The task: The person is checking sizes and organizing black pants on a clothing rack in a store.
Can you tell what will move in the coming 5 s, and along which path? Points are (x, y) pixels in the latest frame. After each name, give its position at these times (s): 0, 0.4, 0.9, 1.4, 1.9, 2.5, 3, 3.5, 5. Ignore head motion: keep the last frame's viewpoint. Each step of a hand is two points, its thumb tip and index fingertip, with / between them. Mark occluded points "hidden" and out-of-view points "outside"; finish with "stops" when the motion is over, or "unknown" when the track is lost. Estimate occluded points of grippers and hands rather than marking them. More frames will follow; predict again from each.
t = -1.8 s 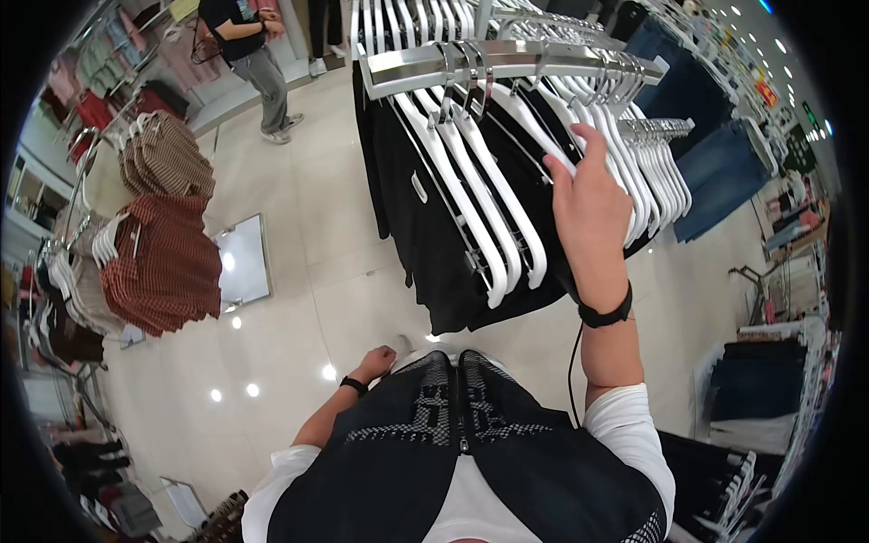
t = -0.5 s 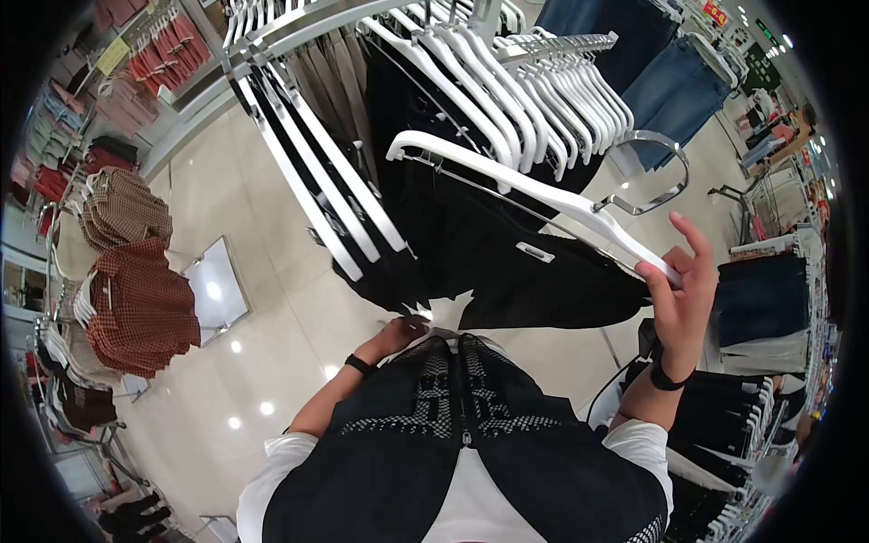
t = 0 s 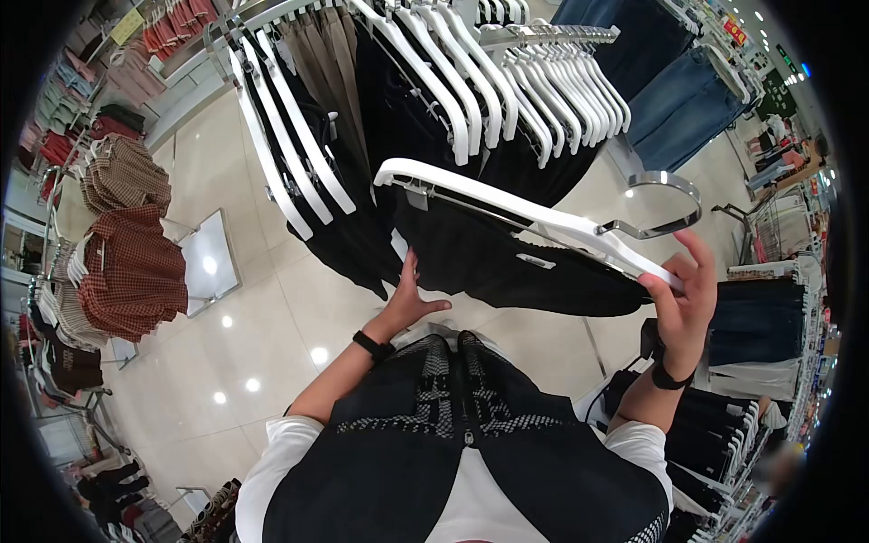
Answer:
black pants on white clip hanger: (509, 255) (507, 252) (490, 243) (484, 243) (490, 237) (474, 248) (485, 234) (471, 231) (502, 181)
left hand: (448, 305)/(411, 245) (462, 302)/(458, 270) (437, 326)/(447, 299) (436, 301)/(437, 293) (420, 330)/(435, 312) (439, 307)/(442, 276) (440, 284)/(435, 258) (448, 310)/(451, 283) (399, 317)/(409, 305)
right hand: (642, 274)/(676, 226) (654, 289)/(695, 239) (642, 263)/(681, 215) (635, 250)/(673, 209) (643, 260)/(681, 218) (625, 296)/(672, 239) (647, 274)/(690, 226) (662, 270)/(705, 208) (685, 207)/(715, 173)

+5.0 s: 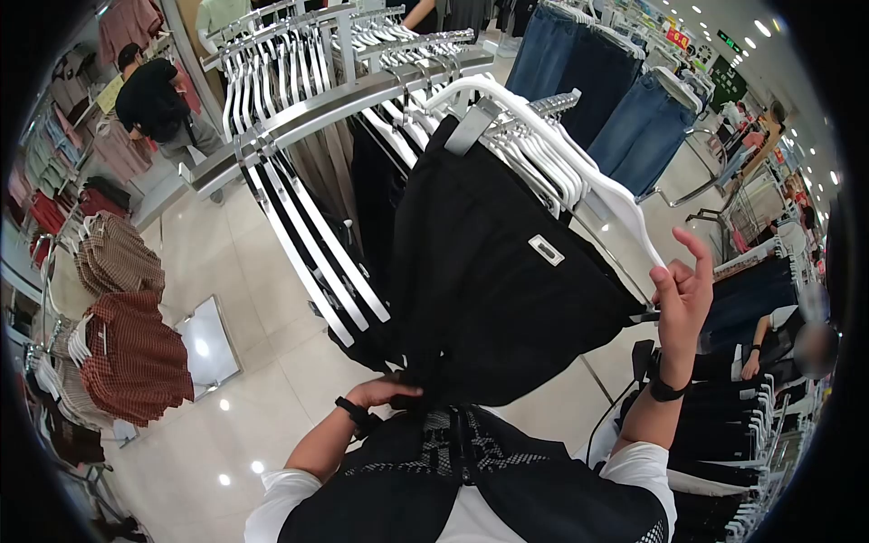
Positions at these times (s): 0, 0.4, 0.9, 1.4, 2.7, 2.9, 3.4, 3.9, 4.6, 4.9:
black pants on white clip hanger: (502, 265) (485, 285) (448, 287) (401, 234) (377, 208) hidden hidden hidden hidden hidden
black pants with dark label on white hanger: (346, 265) (346, 265) (346, 265) (346, 265) (336, 240) (343, 229) (386, 268) (443, 296) (506, 325) (514, 339)
left hand: (423, 392)/(427, 380) (402, 373)/(411, 375) (417, 385)/(413, 381) (392, 391)/(391, 393) (365, 394)/(364, 393) (366, 394)/(365, 393) (369, 391)/(369, 391) (398, 382)/(400, 378) (483, 377)/(430, 339) (498, 383)/(448, 342)
right hand: (654, 264)/(676, 228) (633, 272)/(653, 234) (538, 254)/(553, 214) (436, 169)/(455, 140) (333, 242)/(340, 197) (330, 210)/(337, 179) (410, 259)/(422, 231) (533, 300)/(541, 271) (628, 338)/(631, 308) (641, 348)/(646, 315)

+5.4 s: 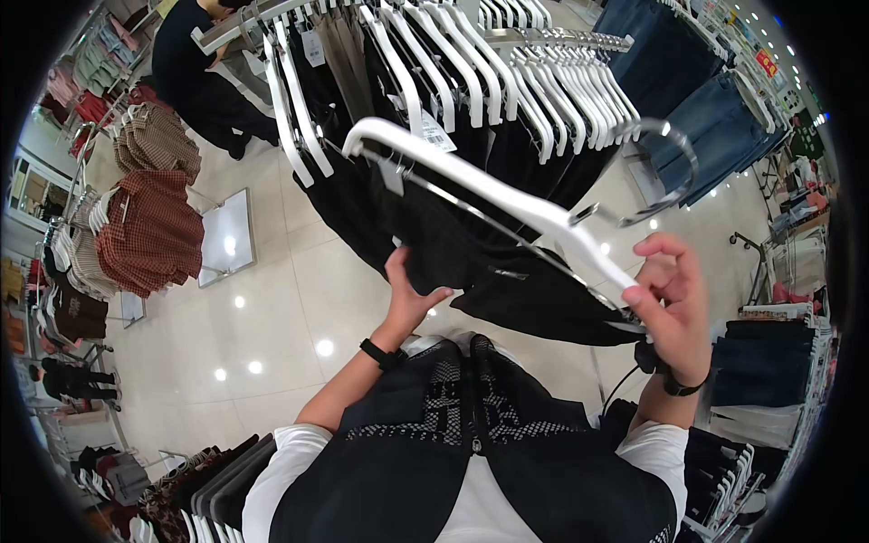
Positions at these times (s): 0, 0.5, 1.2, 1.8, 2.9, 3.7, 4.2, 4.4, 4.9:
black pants with dark label on white hanger: (489, 261) (466, 261) (459, 222) (460, 214) (439, 213) (442, 207) (368, 168) (337, 151) (319, 176)
left hand: (449, 290)/(404, 247) (446, 305)/(449, 277) (387, 331)/(418, 308) (392, 337)/(412, 314) (397, 278)/(411, 265) (383, 294)/(371, 278) (359, 302)/(357, 297) (341, 299)/(341, 296) (322, 292)/(324, 289)
right hand: (625, 290)/(640, 244) (599, 305)/(628, 246) (633, 215)/(663, 189) (641, 221)/(684, 191) (576, 229)/(624, 188) (562, 176)/(577, 129) (484, 153)/(491, 94) (428, 124)/(430, 65) (396, 177)/(404, 115)

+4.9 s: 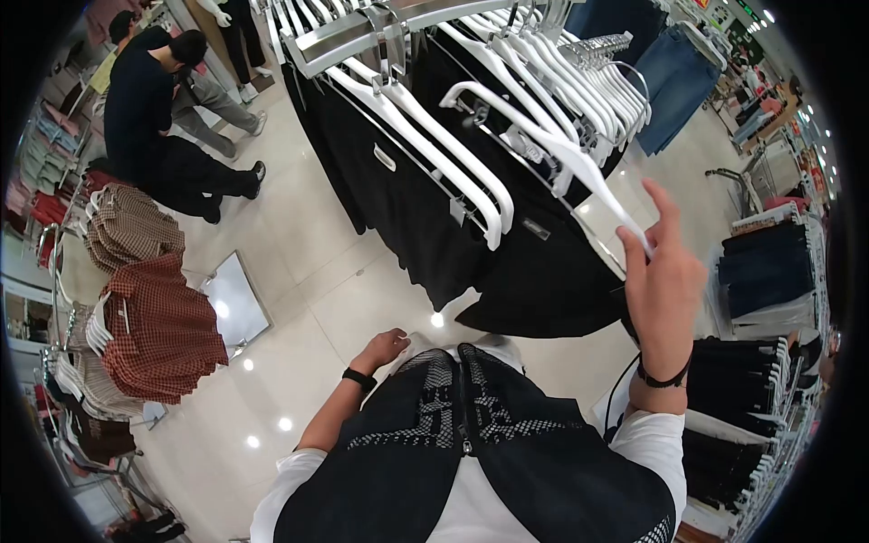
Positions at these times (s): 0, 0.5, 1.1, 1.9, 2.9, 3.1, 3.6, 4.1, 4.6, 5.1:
black pants with dark label on white hanger: (532, 238) (517, 217) (483, 128) (480, 98) stops
black pants on white clip hanger: (445, 176) (445, 176) (445, 176) (455, 161) (458, 163) (458, 146) (447, 127) (474, 133) (499, 172) (543, 223)
left hand: (409, 341)/(404, 336) (402, 336)/(398, 331) (403, 342)/(398, 337) (412, 350)/(411, 352) (435, 384)/(439, 386) (438, 390)/(436, 393) (366, 354)/(370, 358) (357, 336)/(359, 339) (353, 325)/(355, 328) (415, 341)/(416, 344)
right hand: (629, 231)/(648, 183) (585, 189)/(600, 133) (521, 114)/(526, 78) (500, 174)/(502, 116) (522, 151)/(510, 95) (523, 141)/(505, 76) (459, 122)/(463, 67) (533, 132)/(560, 78) (593, 171)/(620, 114) (652, 223)/(676, 172)

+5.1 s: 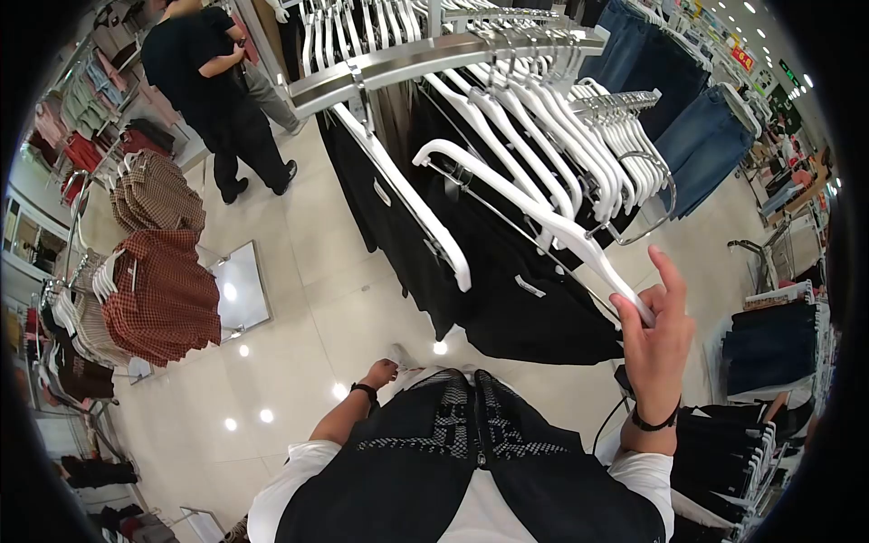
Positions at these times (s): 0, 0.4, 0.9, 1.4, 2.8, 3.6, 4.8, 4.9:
black pants on white clip hanger: (516, 278) (558, 312) (563, 315) (548, 306) (565, 308) (550, 306) (493, 265) (489, 257)
left hand: (396, 364)/(398, 367) (406, 397)/(405, 398) (403, 386)/(404, 389) (484, 344)/(475, 299) (508, 342)/(505, 298) (516, 344)/(513, 312) (433, 345)/(433, 339) (423, 338)/(426, 331)
right hand: (619, 298)/(654, 248) (648, 319)/(679, 275) (649, 319)/(680, 280) (653, 321)/(687, 285) (692, 322)/(724, 286) (687, 299)/(713, 260) (587, 247)/(616, 207) (564, 224)/(589, 186)

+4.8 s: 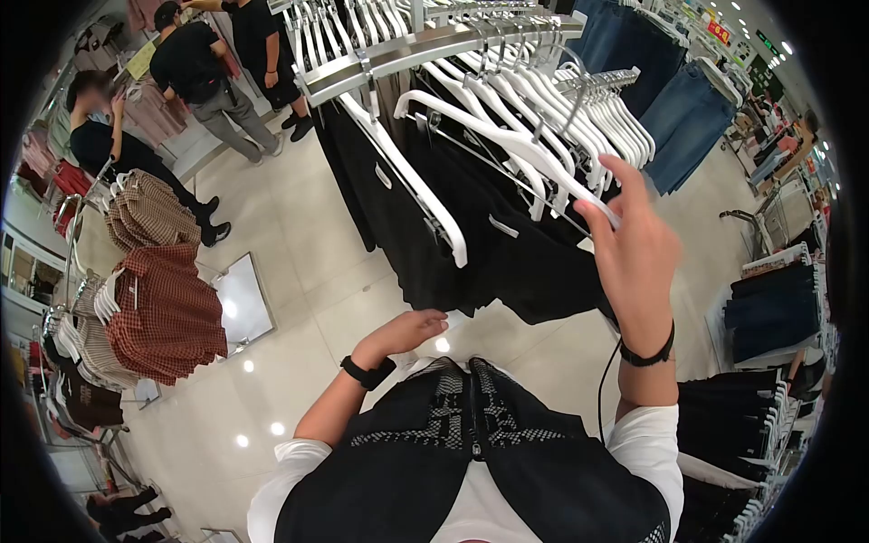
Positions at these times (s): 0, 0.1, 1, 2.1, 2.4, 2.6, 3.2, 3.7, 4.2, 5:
black pants on white clip hanger: (502, 231) (497, 224) (447, 136) stops
black pants with white buckle on white hanger: (396, 210) (396, 210) (396, 210) (467, 269) (497, 270) (510, 267) (487, 271) (463, 261) (419, 239) (400, 224)
left hand: (446, 326)/(445, 321) (436, 320)/(437, 315) (388, 322)/(395, 318) (414, 288)/(404, 227) (462, 338)/(465, 325) (459, 327)/(467, 320) (452, 342)/(453, 324) (430, 326)/(424, 307) (396, 301)/(391, 285) (358, 269)/(352, 252)
right hand: (587, 202)/(608, 163) (564, 184)/(582, 147) (433, 164)/(448, 123) (587, 313)/(624, 276) (620, 296)/(658, 256) (644, 281)/(673, 244) (621, 257)/(636, 219) (581, 245)/(596, 200) (498, 228)/(516, 179) (419, 194)/(420, 151)

